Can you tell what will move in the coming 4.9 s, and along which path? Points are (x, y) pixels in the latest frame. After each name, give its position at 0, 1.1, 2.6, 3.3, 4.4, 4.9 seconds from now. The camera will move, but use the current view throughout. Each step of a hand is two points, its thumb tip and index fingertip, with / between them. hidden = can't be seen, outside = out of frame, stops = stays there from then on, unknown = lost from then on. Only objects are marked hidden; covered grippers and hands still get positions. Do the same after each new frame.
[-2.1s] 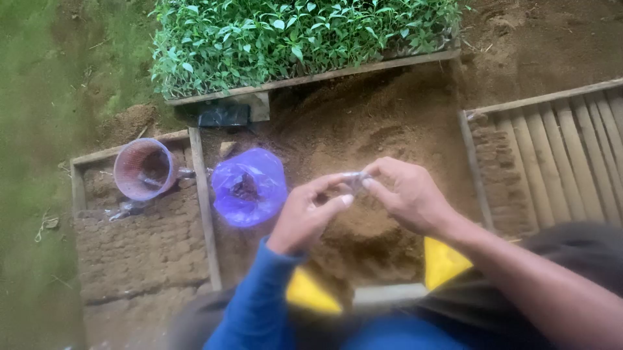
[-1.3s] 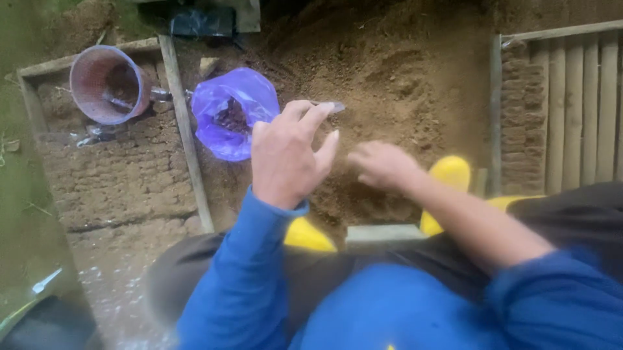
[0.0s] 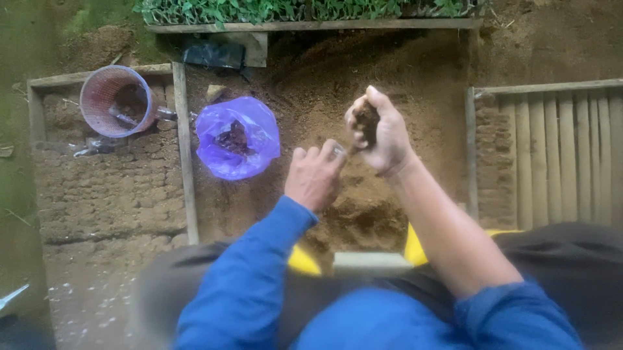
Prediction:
small clear plastic seedling bag: (338, 152) (339, 145) (329, 135) (332, 130) (344, 150) (334, 154)
left hand: (334, 170)/(343, 153) (335, 170)/(342, 157) (347, 150)/(344, 131) (348, 150)/(343, 122) (356, 167)/(360, 143) (351, 171)/(353, 161)
right hand: (367, 88)/(355, 109) (335, 118)/(322, 108) (346, 142)/(318, 124) (349, 164)/(347, 151) (393, 65)/(383, 103) (364, 100)/(330, 137)

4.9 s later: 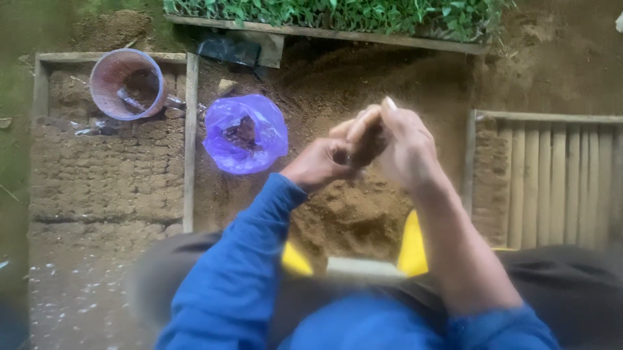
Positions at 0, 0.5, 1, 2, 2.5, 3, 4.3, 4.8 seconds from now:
small clear plastic seedling bag: (343, 157) (349, 139) (346, 147) (339, 152) (336, 160) (346, 151) (511, 124) (495, 125)
left hand: (357, 174)/(360, 164) (359, 160)/(361, 139) (358, 161)/(363, 147) (363, 163)/(359, 154) (357, 169)/(356, 159) (351, 164)/(353, 97) (353, 182)/(345, 142) (349, 183)/(341, 148)
right hand: (385, 104)/(348, 135) (389, 122)/(355, 109) (374, 137)/(342, 141) (368, 153)/(334, 139) (364, 158)/(336, 151) (350, 164)/(348, 137) (516, 126)/(516, 123) (504, 127)/(503, 125)

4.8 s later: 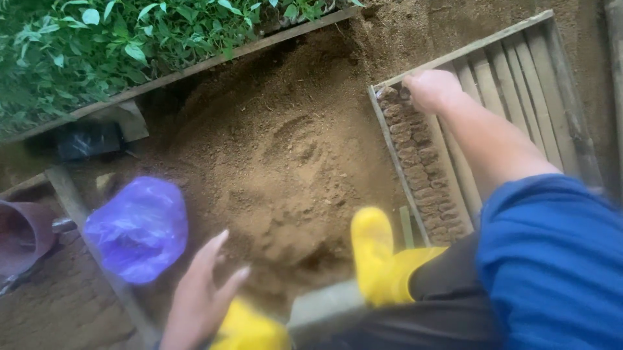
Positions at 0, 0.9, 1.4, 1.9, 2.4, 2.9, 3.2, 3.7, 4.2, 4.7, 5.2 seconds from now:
small clear plastic seedling bag: hidden hidden hidden hidden hidden hidden hidden (117, 232) (211, 263) (223, 256) (217, 259)
left hand: (246, 275)/(225, 235) (253, 279)/(232, 239) (244, 270)/(231, 251) (188, 280)/(199, 281) (132, 256)/(140, 242) (127, 234)/(130, 231) (136, 224)/(126, 231) (109, 233)/(123, 228) (206, 274)/(209, 262) (220, 270)/(218, 260) (218, 278)/(214, 256)
right hand: (417, 94)/(416, 90) (428, 117)/(401, 97) (429, 102)/(413, 86) (355, 133)/(331, 98) (324, 248)/(299, 210) (339, 226)/(305, 199) (338, 232)/(307, 199) (294, 276)/(265, 242) (220, 297)/(211, 261) (237, 265)/(238, 258) (236, 260)/(238, 256)

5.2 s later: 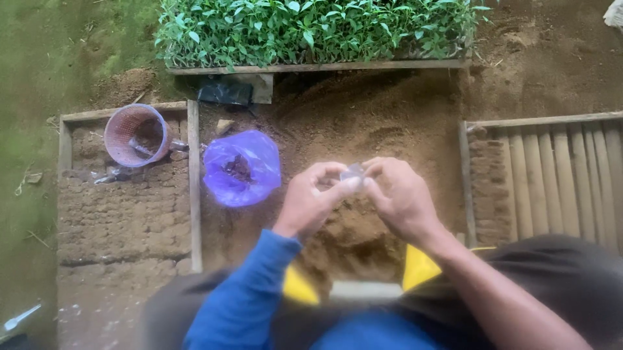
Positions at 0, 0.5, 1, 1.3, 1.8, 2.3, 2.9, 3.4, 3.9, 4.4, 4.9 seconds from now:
small clear plastic seedling bag: (353, 175) (357, 173) (358, 178) (358, 182) (360, 178) (358, 175) (365, 180) (356, 179) (361, 178) stops
left hand: (356, 185)/(350, 174) (352, 181)/(354, 180) (353, 188)/(355, 172) (351, 185)/(352, 179) (355, 182)/(352, 183) (355, 181)/(353, 178) (353, 196)/(362, 179) (346, 186)/(347, 183) (343, 189)/(349, 178) (346, 190)/(355, 172) (347, 194)/(353, 169)
right hand: (366, 182)/(367, 180) (361, 182)/(360, 178) (362, 185)/(366, 184) (368, 180)/(365, 179) (369, 177)/(369, 177) (363, 184)/(360, 176) (373, 178)/(365, 186) (382, 190)/(375, 156) (373, 181)/(373, 183) (374, 178)/(375, 177) (368, 178)/(367, 170)

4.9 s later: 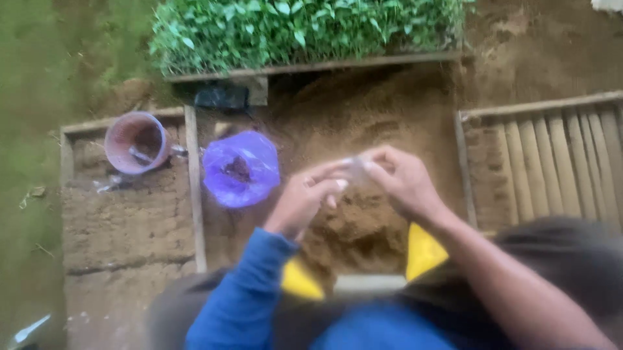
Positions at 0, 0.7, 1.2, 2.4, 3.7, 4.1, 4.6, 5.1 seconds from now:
small clear plastic seedling bag: (354, 167) (309, 158) (306, 157) (330, 176) (319, 177) (324, 163) (317, 167) (316, 169)
left hand: (343, 186)/(348, 162) (306, 182)/(307, 161) (303, 182)/(306, 159) (327, 210)/(333, 190) (319, 198)/(322, 182) (314, 189)/(305, 157) (333, 187)/(327, 152) (326, 182)/(328, 156)
right hand: (363, 170)/(362, 162) (325, 209)/(319, 192) (343, 220)/(343, 213) (336, 132)/(333, 160) (317, 187)/(307, 177) (321, 176)/(317, 163) (319, 184)/(306, 170) (347, 156)/(308, 161)

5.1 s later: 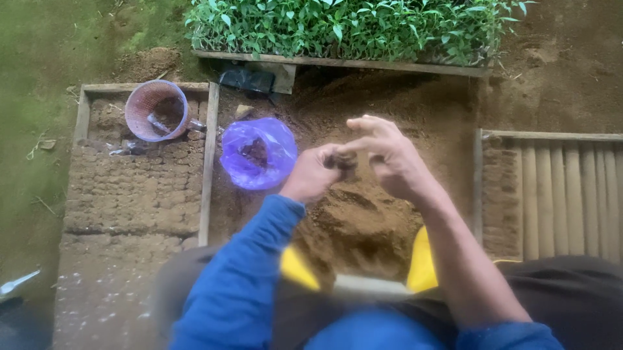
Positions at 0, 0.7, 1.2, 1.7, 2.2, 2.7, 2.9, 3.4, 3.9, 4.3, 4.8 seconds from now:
small clear plastic seedling bag: (342, 160) (337, 151) (344, 159) (356, 171) (360, 180) (354, 166) (347, 159) (344, 158) (345, 164) (342, 167) (343, 169)
left hand: (350, 174)/(356, 150) (350, 165)/(347, 140) (355, 175)/(353, 149) (366, 192)/(366, 165) (369, 200)/(372, 183) (358, 186)/(363, 167) (351, 174)/(357, 156) (362, 173)/(362, 149) (363, 174)/(360, 155) stops
right hand: (378, 151)/(340, 149) (368, 210)/(379, 192) (377, 173)/(373, 181) (419, 103)/(406, 129) (397, 114)/(384, 151) (380, 130)/(348, 146) (366, 149)/(341, 149) (368, 150)/(339, 149) (364, 153)/(337, 151) (357, 156)/(333, 154) (355, 157)/(334, 153)

